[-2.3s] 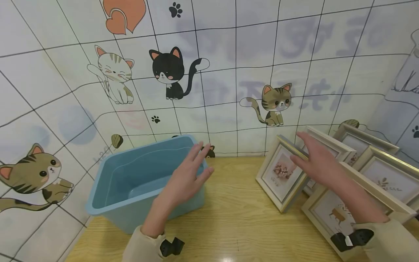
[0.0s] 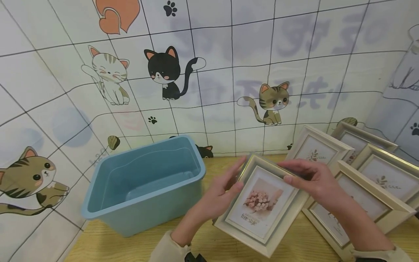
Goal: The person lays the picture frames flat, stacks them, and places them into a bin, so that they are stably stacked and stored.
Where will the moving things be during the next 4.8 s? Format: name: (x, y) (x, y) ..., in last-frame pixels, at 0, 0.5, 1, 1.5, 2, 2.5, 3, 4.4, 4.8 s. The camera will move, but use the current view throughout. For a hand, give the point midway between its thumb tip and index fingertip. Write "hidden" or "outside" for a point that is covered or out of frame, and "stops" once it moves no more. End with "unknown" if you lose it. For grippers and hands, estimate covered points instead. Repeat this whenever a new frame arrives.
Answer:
gold-edged picture frame with pink flower print: (260, 204) (262, 203) (261, 201) (261, 205) (256, 212) (253, 219) (252, 222) stops
left hand: (248, 169) (249, 172) (243, 180) (235, 189) (230, 189) (230, 193) (230, 196) stops
right hand: (284, 172) (286, 169) (288, 171) (290, 180) (289, 197) (285, 214) (284, 219) (282, 220) (284, 214)

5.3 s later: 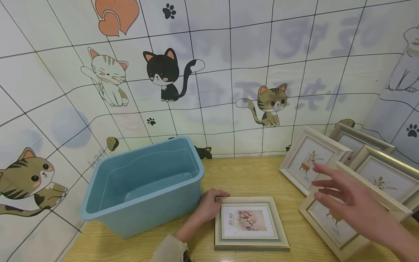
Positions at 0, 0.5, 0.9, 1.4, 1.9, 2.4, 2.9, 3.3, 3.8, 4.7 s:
cream wooden picture frame with deer print: (346, 209) (346, 209) (346, 209) (346, 209) (330, 201) (295, 196) (271, 197) (267, 199) (268, 197) (271, 190)
left hand: (228, 199) (227, 198) (228, 195) (227, 191) (233, 181) (251, 170) (261, 166) (262, 168) (260, 171) (243, 180)
right hand: (317, 180) (366, 163) (364, 171) (361, 179) (358, 170) (324, 169) (294, 166) (288, 168) (291, 166) (303, 166)

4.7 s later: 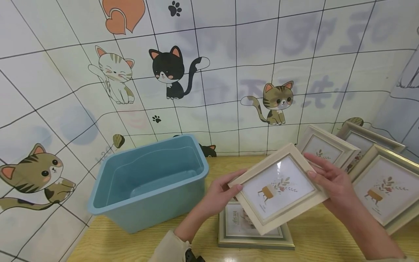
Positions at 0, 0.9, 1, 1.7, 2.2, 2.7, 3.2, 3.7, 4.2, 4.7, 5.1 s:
cream wooden picture frame with deer print: (276, 188) (259, 201) (259, 202) (255, 214) stops
left hand: (248, 178) (235, 178) (234, 179) (232, 190) (231, 191) stops
right hand: (309, 164) (294, 194) (293, 196) (288, 210) (287, 213) (287, 215) (287, 215) (289, 208) (332, 147) (339, 124) (332, 132)

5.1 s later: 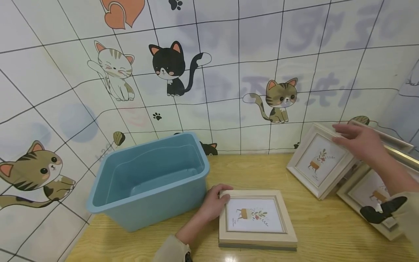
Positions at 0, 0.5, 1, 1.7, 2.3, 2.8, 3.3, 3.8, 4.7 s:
white picture frame with deer print: (319, 160) (320, 162) (317, 159) (280, 205) (270, 209) (271, 211) (271, 212) (272, 203) (259, 204)
left hand: (234, 193) (233, 192) (235, 182) (253, 165) (261, 173) (260, 178) (257, 186) (248, 188) (233, 178)
right hand: (337, 131) (337, 136) (344, 137) (307, 172) (295, 175) (296, 177) (298, 179) (301, 174) (294, 198)

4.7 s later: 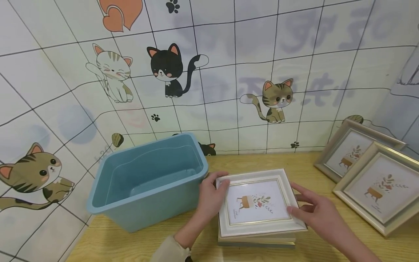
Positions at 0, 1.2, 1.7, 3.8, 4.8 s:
white picture frame with deer print: (257, 202) (253, 208) (253, 209) (224, 223) (224, 223)
right hand: (291, 196) (288, 209) (286, 208) unknown

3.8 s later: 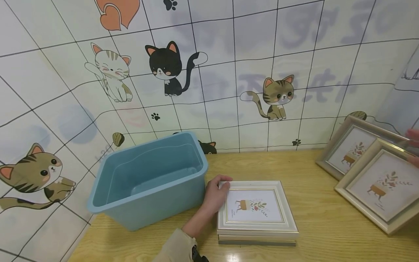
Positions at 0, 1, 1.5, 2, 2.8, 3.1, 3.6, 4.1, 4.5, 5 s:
gold-edged picture frame with deer print: (386, 186) hidden hidden hidden (284, 206) (276, 207) (272, 207) (272, 203) (274, 198) (274, 186)
left hand: (233, 182) (232, 180) (234, 174) (245, 167) (263, 163) (262, 163) (259, 166) (258, 169) (255, 173) (245, 174)

